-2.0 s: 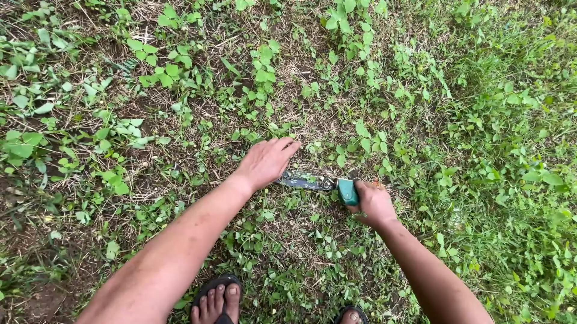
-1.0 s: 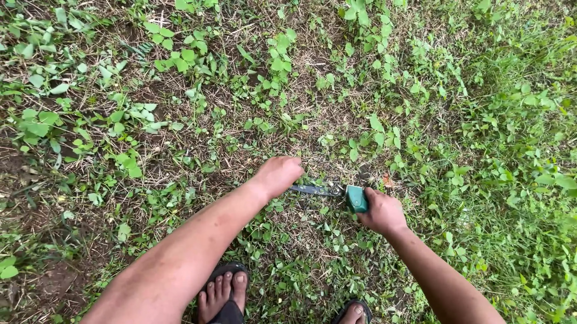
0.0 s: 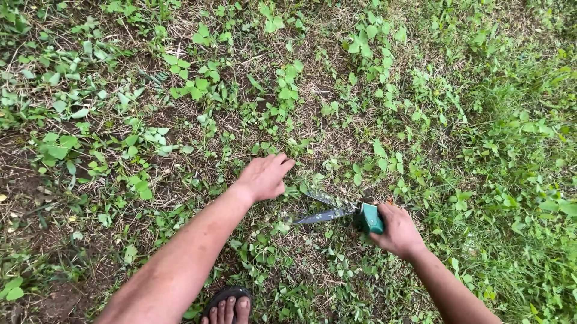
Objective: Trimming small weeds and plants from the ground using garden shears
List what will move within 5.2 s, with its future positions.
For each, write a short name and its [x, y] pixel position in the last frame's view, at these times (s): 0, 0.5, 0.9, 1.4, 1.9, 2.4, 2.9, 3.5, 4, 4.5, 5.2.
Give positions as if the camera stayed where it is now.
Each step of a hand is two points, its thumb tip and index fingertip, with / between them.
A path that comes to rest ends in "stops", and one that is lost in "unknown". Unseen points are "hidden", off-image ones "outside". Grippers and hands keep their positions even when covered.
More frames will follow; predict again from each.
green-handled garden shears: [354, 212] [385, 208] [346, 192] [336, 189] [333, 194] [360, 171] [369, 151] [370, 132] [353, 127] [314, 129] [316, 125]
left hand: [280, 179]/[292, 166] [313, 168]/[313, 166] [306, 170]/[310, 179] [310, 172]/[309, 184] [276, 139]/[297, 131] [264, 127]/[256, 139] [243, 157]/[241, 145] [261, 167]/[261, 168] [267, 116]/[279, 99] [264, 115]/[268, 114] [265, 93]/[263, 98]
right hand: [369, 237]/[378, 224] [395, 235]/[407, 228] [357, 213]/[367, 206] [346, 209]/[355, 201] [351, 216]/[357, 197] [375, 198]/[391, 174] [381, 173]/[399, 158] [392, 147]/[396, 126] [364, 148]/[378, 132] [327, 148]/[336, 135] [334, 146]/[341, 131]

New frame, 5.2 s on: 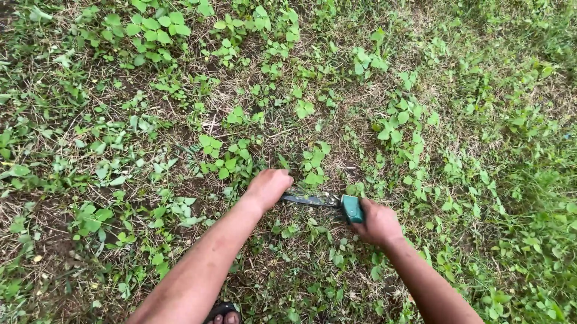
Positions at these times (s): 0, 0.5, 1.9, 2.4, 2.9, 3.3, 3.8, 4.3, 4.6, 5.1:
green-handled garden shears: [337, 203] [377, 202] [412, 200] [479, 301] [417, 277] [410, 268] [429, 285] [451, 306] [429, 286] [413, 276]
left hand: [289, 182]/[287, 182] [332, 145]/[313, 151] [305, 188]/[314, 174] [401, 283]/[410, 223] [403, 258]/[406, 264] [399, 257]/[401, 266] [389, 257]/[397, 224] [376, 261]/[373, 268] [388, 249]/[385, 255] [394, 250]/[391, 259]
right hand: [355, 228]/[363, 213] [389, 225]/[402, 218] [420, 228]/[438, 219] outside [423, 307]/[439, 300] [416, 296]/[429, 287] [433, 312]/[447, 313] outside [440, 316]/[451, 303] [421, 303]/[434, 292]

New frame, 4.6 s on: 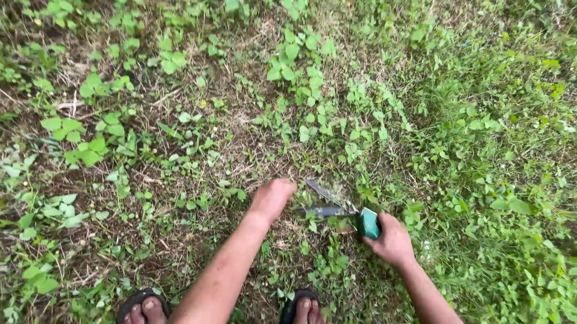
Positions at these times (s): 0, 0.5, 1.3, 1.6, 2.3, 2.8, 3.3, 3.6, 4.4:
green-handled garden shears: [355, 215] [339, 210] [380, 189] [381, 170] [317, 154] [304, 150] [286, 147] [314, 161] [329, 148]
left hand: [293, 191]/[288, 197] [299, 190]/[300, 199] [273, 161]/[294, 144] [249, 171]/[250, 164] [271, 108]/[266, 104] [272, 124]/[268, 132] [270, 119]/[269, 122] [260, 105]/[283, 87] [298, 113]/[302, 121]
right hand: [366, 240]/[375, 226] [348, 233]/[359, 220] [403, 214]/[409, 191] [394, 193]/[405, 173] [321, 174]/[336, 161] [311, 171]/[320, 161] [301, 166]/[308, 150] [325, 181]/[331, 170] [331, 171]/[345, 167]

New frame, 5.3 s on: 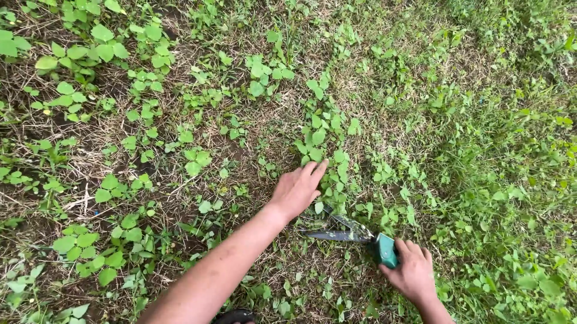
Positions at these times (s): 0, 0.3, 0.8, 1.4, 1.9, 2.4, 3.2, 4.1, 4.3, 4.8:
green-handled garden shears: [372, 241] [383, 221] [363, 198] [368, 217] [376, 209] [343, 184] [375, 211] [393, 165] [396, 165] [387, 150]
left hand: [317, 194]/[325, 159] [337, 170]/[332, 180] [326, 177]/[332, 184] [312, 204]/[327, 180] [313, 171]/[309, 124] [292, 156]/[305, 159] [260, 179]/[291, 145] [230, 133]/[230, 138] [247, 150]/[246, 147] [292, 151]/[287, 151]
right hand: [382, 266]/[394, 246] [385, 246]/[400, 240] [368, 222]/[380, 215] [375, 244]/[387, 233] [379, 234]/[396, 228] [350, 208]/[363, 200] [385, 238]/[398, 230] [408, 185]/[423, 174] [413, 185]/[421, 167] [397, 170]/[409, 163]

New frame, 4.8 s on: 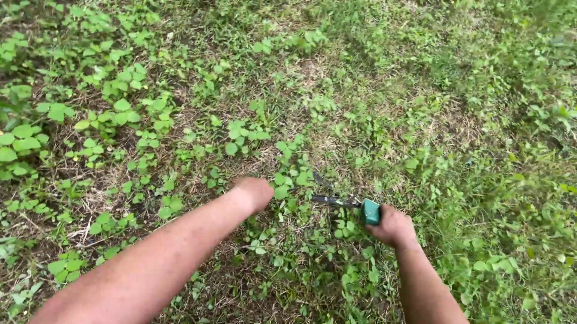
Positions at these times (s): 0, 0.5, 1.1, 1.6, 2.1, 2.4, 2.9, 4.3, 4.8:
green-handled garden shears: [357, 206] [353, 206] [313, 207] [299, 203] [358, 230] [367, 208] [332, 196] [324, 175] [309, 171]
left hand: [256, 202]/[253, 202] [277, 204]/[281, 171] [271, 185]/[268, 196] [268, 184]/[268, 194] [299, 160]/[300, 155] [300, 175]/[295, 183] [296, 169]/[299, 175] [286, 152]/[290, 159] [282, 151]/[284, 157]
right hand: [363, 227]/[379, 221] [361, 227]/[375, 216] [321, 228]/[333, 216] [309, 226]/[319, 213] [370, 250]/[378, 235] [371, 231]/[386, 226] [338, 219]/[351, 209] [328, 195]/[341, 187] [317, 190]/[328, 181]

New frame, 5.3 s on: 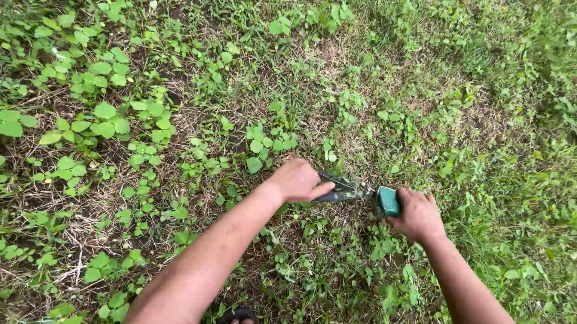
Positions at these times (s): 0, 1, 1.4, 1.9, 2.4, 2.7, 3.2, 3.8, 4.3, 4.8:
green-handled garden shears: [371, 195] [346, 147] [341, 144] [335, 155] [318, 154] [291, 156] [271, 163] [351, 154] [361, 193] [328, 190]
left hand: [333, 187]/[307, 196] [206, 178]/[205, 180] [215, 182]/[227, 170] [267, 156]/[268, 156] [258, 162]/[258, 159] [257, 158]/[257, 161] [242, 150]/[245, 156] [231, 169]/[249, 141] [293, 195]/[294, 195] [290, 191]/[288, 189]
right hand: [384, 220]/[397, 205] [362, 166]/[372, 148] [358, 161]/[365, 145] [348, 174]/[359, 160] [334, 173]/[341, 148] [308, 177]/[315, 157] [293, 180]/[297, 161] [365, 175]/[376, 161] [377, 212]/[386, 196] [348, 207]/[354, 188]

